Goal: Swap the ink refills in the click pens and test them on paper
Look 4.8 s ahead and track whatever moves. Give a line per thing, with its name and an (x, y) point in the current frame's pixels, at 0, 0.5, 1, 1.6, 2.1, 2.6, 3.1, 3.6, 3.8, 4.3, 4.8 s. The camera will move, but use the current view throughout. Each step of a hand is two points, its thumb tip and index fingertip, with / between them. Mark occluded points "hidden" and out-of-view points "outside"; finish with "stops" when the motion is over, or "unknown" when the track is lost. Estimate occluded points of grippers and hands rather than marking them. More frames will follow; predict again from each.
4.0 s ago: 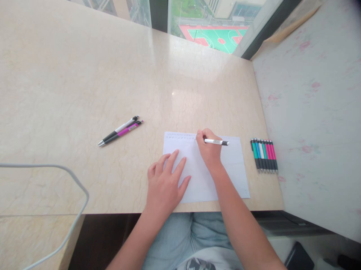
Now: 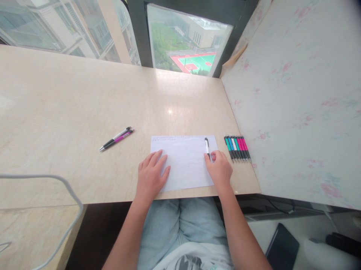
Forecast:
white click pen with black grip: (208, 149) (222, 150) (217, 150) (227, 148) stops
purple click pen: (120, 140) (120, 140) (120, 140) (120, 140) (120, 140) (120, 140) (119, 139) (122, 142) (125, 144) (132, 142) (168, 162)
left hand: (168, 167)/(167, 157) (167, 167)/(168, 157) (167, 166)/(167, 157) (167, 166)/(167, 157) (167, 166)/(168, 157) (163, 168)/(164, 158) (120, 143)/(120, 135) (125, 144)/(125, 140) (126, 144)/(126, 145) (135, 145)/(134, 144) (167, 161)/(164, 151)
right hand: (208, 155)/(211, 157) (225, 157)/(226, 157) (221, 158)/(220, 158) (230, 153)/(230, 154) (230, 154)/(228, 153) (206, 164)/(204, 165) (210, 164)/(207, 164) (209, 164)/(206, 164) (209, 164)/(207, 164) (211, 164)/(209, 163) (206, 166)/(201, 162)

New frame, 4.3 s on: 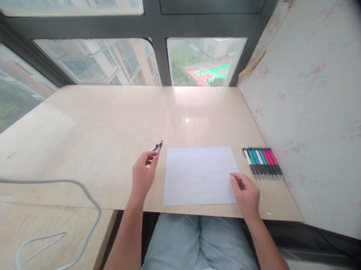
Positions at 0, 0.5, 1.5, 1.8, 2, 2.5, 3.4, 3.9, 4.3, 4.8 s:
purple click pen: (156, 154) (188, 174) (213, 186) (213, 188) (209, 185) (200, 184) (198, 185) (195, 184) stops
left hand: (158, 157)/(158, 155) (187, 174)/(184, 162) (205, 193)/(209, 190) (203, 189)/(205, 199) (197, 185)/(201, 189) (190, 182)/(193, 180) (193, 183)/(195, 182) (188, 181)/(191, 181) (191, 182)/(193, 181) (192, 182)/(193, 181)
right hand: (233, 178)/(231, 177) (227, 181)/(221, 175) (233, 174)/(222, 178) (233, 178)/(222, 182) (231, 177)/(219, 181) (220, 184)/(215, 185) (217, 187)/(214, 192) (215, 187)/(212, 194) (215, 184)/(213, 196) (216, 183)/(214, 194)

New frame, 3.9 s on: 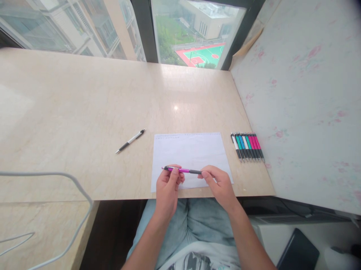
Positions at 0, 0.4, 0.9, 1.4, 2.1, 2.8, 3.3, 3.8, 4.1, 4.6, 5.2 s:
purple click pen: (183, 171) (184, 170) (182, 169) (176, 170) (176, 161) (167, 160) stops
black pen grip section: hidden hidden hidden (194, 169) (211, 160) (207, 143) (204, 145) stops
thin ink refill: hidden hidden hidden hidden (194, 160) (187, 157) (188, 158) stops
left hand: (176, 168)/(179, 168) (178, 169)/(181, 168) (180, 169)/(180, 168) (178, 169)/(179, 169) (178, 161)/(180, 159) (169, 160)/(171, 158) stops
right hand: (203, 173)/(200, 179) (203, 170)/(200, 181) (204, 169)/(201, 180) (201, 170)/(199, 173) (216, 163)/(215, 160) (211, 148)/(211, 148) (207, 148)/(208, 149) (206, 148)/(209, 148) stops

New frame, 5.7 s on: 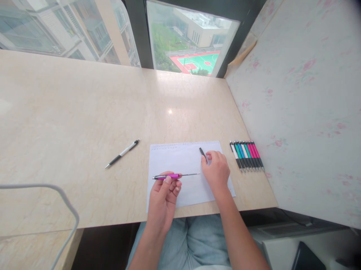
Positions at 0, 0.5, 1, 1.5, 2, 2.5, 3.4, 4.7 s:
purple click pen: (168, 177) (166, 177) (166, 177) (166, 177) (168, 178) (167, 177) (160, 177) (164, 177)
left hand: (171, 178)/(171, 174) (170, 178)/(170, 175) (169, 179)/(170, 175) (169, 179)/(169, 174) (173, 177)/(172, 175) (173, 178)/(171, 175) (164, 176)/(164, 174) (170, 177)/(169, 175)
right hand: (205, 157)/(206, 157) (203, 158)/(203, 157) (205, 152)/(206, 152) (206, 151)/(207, 150) (196, 181)/(194, 182) (197, 181)/(195, 186) (206, 165)/(201, 161) (209, 161)/(207, 155)

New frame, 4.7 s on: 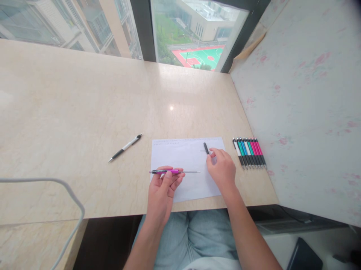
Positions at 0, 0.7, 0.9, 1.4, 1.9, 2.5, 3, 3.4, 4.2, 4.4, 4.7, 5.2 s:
purple click pen: (166, 172) (166, 173) (165, 173) (160, 172) (162, 172) (184, 174) (176, 175) (172, 174) (167, 175) (168, 175) (167, 175) (175, 173)
thin ink refill: (190, 172) (190, 174) (190, 176) (202, 152) (198, 151) (198, 151) (198, 151) (198, 151) (196, 150) (197, 149) (198, 152) (198, 152)
left hand: (172, 172)/(171, 170) (172, 172)/(171, 170) (169, 172)/(170, 169) (164, 172)/(165, 170) (167, 172)/(168, 171) (187, 176)/(189, 172) (183, 177)/(184, 173) (178, 176)/(180, 174) (174, 176)/(177, 174) (174, 176)/(177, 175) (172, 175)/(175, 173) (176, 175)/(171, 161)
right hand: (211, 157)/(209, 151) (195, 177)/(190, 177) (200, 179)/(197, 181) (207, 161)/(206, 159) (202, 170)/(198, 166) (197, 175)/(192, 166) (207, 168)/(201, 168) (200, 160)/(194, 158) (196, 152)/(191, 150) (199, 153)/(194, 150) (202, 167)/(195, 163) (192, 182)/(185, 178)

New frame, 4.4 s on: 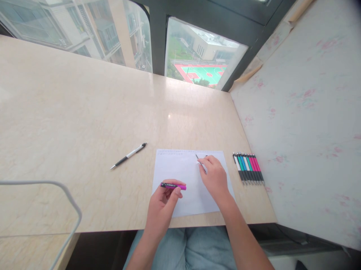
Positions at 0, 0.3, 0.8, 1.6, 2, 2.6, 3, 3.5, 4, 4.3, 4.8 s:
purple click pen: (174, 186) (173, 186) (181, 185) (193, 186) (192, 167) (195, 162) (195, 162) (195, 162) (195, 162) (195, 159) (194, 158)
left hand: (180, 188)/(182, 186) (179, 187)/(180, 185) (182, 187)/(176, 171) (196, 194)/(194, 193) (185, 192)/(186, 187) (187, 195)/(191, 192) (179, 191)/(183, 190) (179, 191)/(182, 190) (186, 183)/(186, 171) (200, 167)/(196, 162) (191, 164)/(193, 156)
right hand: (202, 165)/(197, 162) (205, 180)/(199, 176) (197, 195)/(190, 190) (198, 196)/(193, 196) (196, 174)/(197, 179) (209, 193)/(212, 207) (213, 198)/(216, 212) (208, 193)/(210, 205) stops

